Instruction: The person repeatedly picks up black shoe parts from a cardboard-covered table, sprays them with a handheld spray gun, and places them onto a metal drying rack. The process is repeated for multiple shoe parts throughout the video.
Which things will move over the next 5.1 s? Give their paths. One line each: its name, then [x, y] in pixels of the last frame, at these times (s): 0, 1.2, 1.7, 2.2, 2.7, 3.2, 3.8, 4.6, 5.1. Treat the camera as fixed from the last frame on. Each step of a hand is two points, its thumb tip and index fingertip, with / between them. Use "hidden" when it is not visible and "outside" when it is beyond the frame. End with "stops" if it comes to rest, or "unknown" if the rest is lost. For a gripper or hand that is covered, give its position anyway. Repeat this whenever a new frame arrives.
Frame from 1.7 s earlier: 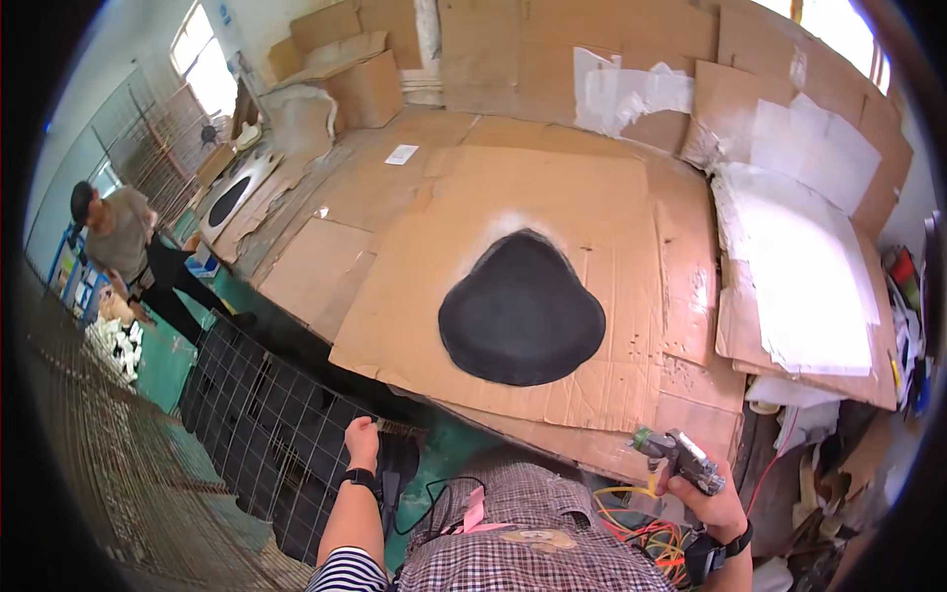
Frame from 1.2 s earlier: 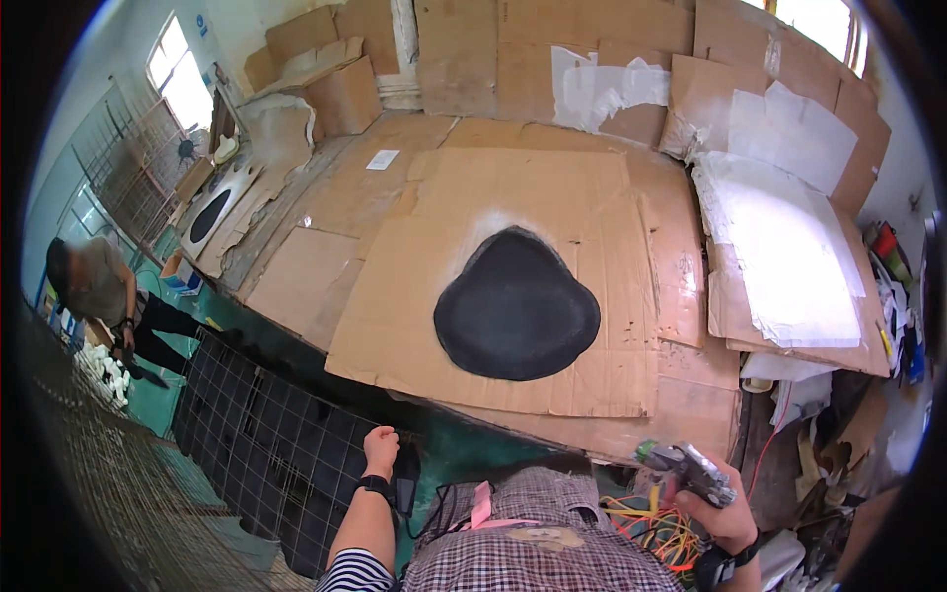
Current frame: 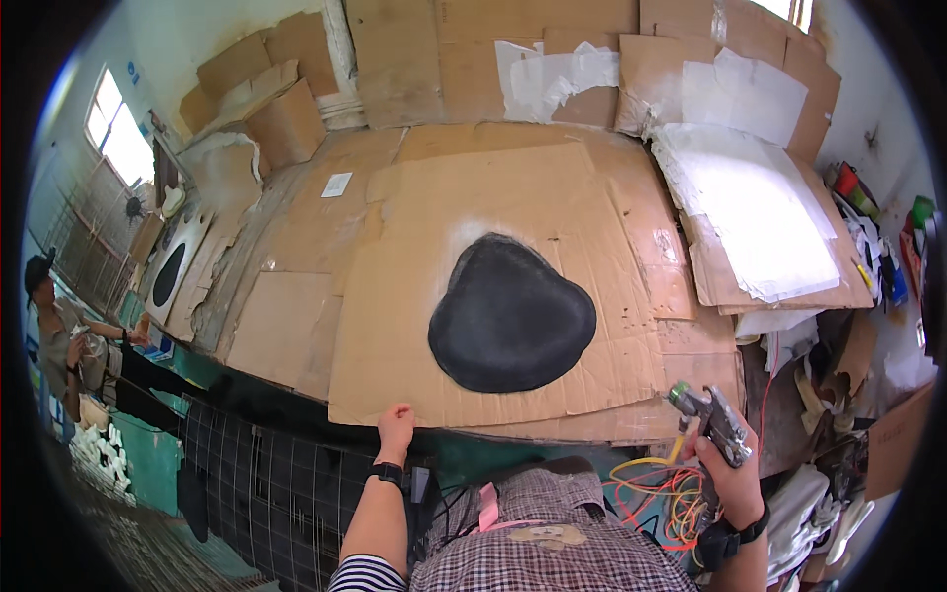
metal spray gun: [716, 420] [734, 439] [730, 438] [709, 424] [552, 406] [527, 361] [523, 408] [472, 522] [656, 425]
black fabric shoe part: [509, 318] [512, 317] [513, 316] [511, 316] [521, 311] [518, 268] [302, 394] [348, 590] [348, 590]
left hand: [410, 411]/[411, 406] [450, 354]/[448, 352] [453, 353]/[447, 355] [449, 348]/[452, 349] [489, 325]/[484, 329] [450, 224]/[462, 219] [245, 417]/[253, 393] outside [345, 536]/[341, 534]
right hand: [697, 440]/[701, 417] [720, 461]/[720, 422] [719, 459]/[717, 421] [693, 447]/[696, 411] [549, 425]/[541, 391] [520, 372]/[518, 361] [522, 430]/[511, 409] [485, 543]/[463, 520] [644, 452]/[640, 412]

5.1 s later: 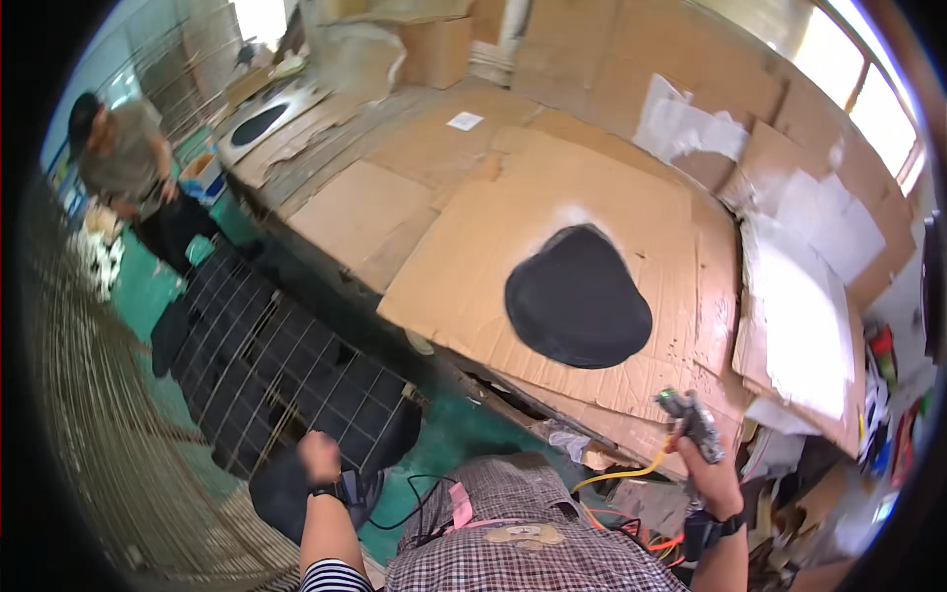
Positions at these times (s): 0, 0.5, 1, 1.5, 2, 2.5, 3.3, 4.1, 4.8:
metal spray gun: [694, 422] [751, 455] [730, 426] [714, 463] [750, 428] [726, 469] [738, 477] [714, 442] [631, 385]
black fabric shoe part: [577, 302] [577, 302] [577, 302] [577, 302] [577, 302] [593, 299] [592, 298] [626, 201] [287, 282]
left hand: [320, 434]/[316, 430] [434, 355]/[432, 349] [427, 367]/[426, 362] [458, 351]/[458, 348] [493, 334]/[492, 330] [505, 326]/[500, 319] [519, 321]/[509, 312] [596, 160]/[594, 138] [288, 280]/[270, 269]
right hand: [677, 442]/[684, 408] [737, 465]/[741, 445] [712, 438]/[719, 414] [695, 483]/[705, 446] [734, 442]/[742, 407] [715, 482]/[720, 447] [728, 493]/[735, 461] [699, 459]/[705, 432] [628, 410]/[622, 373]

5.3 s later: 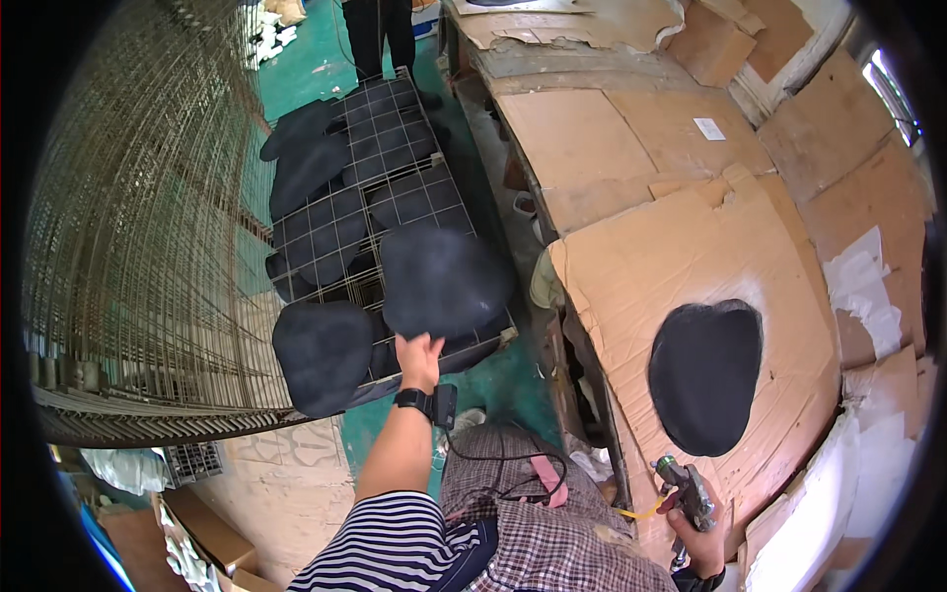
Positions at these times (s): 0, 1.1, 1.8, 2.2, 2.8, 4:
metal spray gun: [690, 491] [709, 538] outside outside [733, 590] outside
black fabric shoe part: [442, 280] [590, 378] stops
right hand: [668, 513]/[684, 473] [686, 549]/[713, 521] outside outside [720, 591]/[737, 572] outside/[715, 590]

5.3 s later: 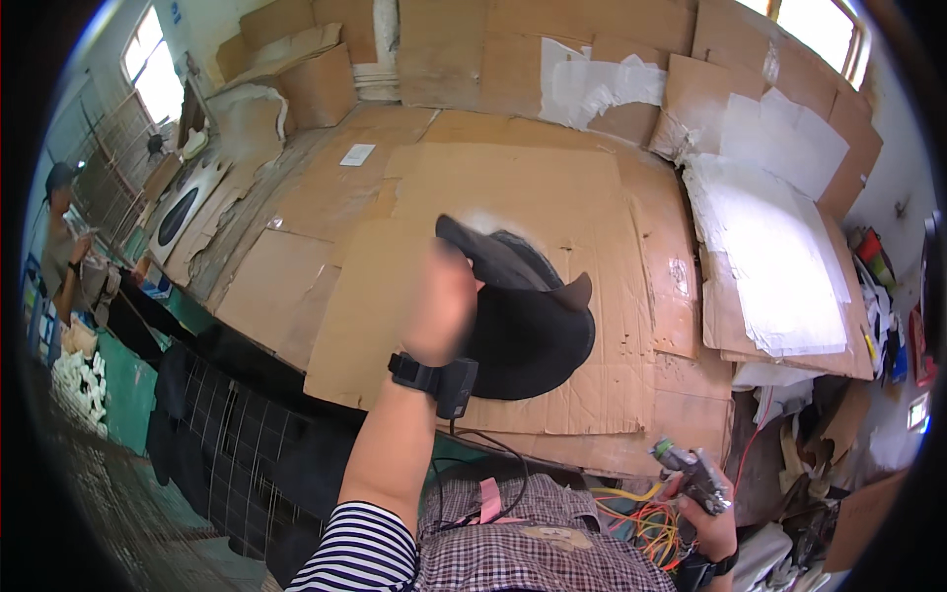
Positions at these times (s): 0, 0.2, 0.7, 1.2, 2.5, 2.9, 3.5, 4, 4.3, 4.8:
metal spray gun: [697, 475] [640, 478] [502, 491] [424, 496] [679, 536] [707, 484] [704, 459] [711, 427] [703, 477] [718, 489]
black fabric shoe part: [506, 263] [366, 280] [134, 492] [195, 509] [238, 502] stops
black fabric shoe part: [530, 340] [530, 340] [530, 340] [530, 340] [530, 340] [530, 340] [530, 340] [530, 340] [506, 321] [506, 321]
left hand: [467, 263]/[463, 232] [376, 276]/[370, 236] [238, 454]/[223, 433] [227, 530]/[220, 531] [366, 400]/[358, 390] [380, 409]/[374, 401] [421, 391]/[419, 383] [436, 374]/[431, 365] [444, 373]/[437, 363] [444, 377]/[435, 368]
right hand: [677, 501]/[683, 464] [627, 509]/[631, 463] [501, 528]/[496, 472] [424, 529]/[422, 480] [656, 563]/[666, 519] [685, 504]/[697, 468] [681, 492]/[690, 447] [691, 459]/[694, 417] [690, 504]/[692, 470] [700, 516]/[705, 476]

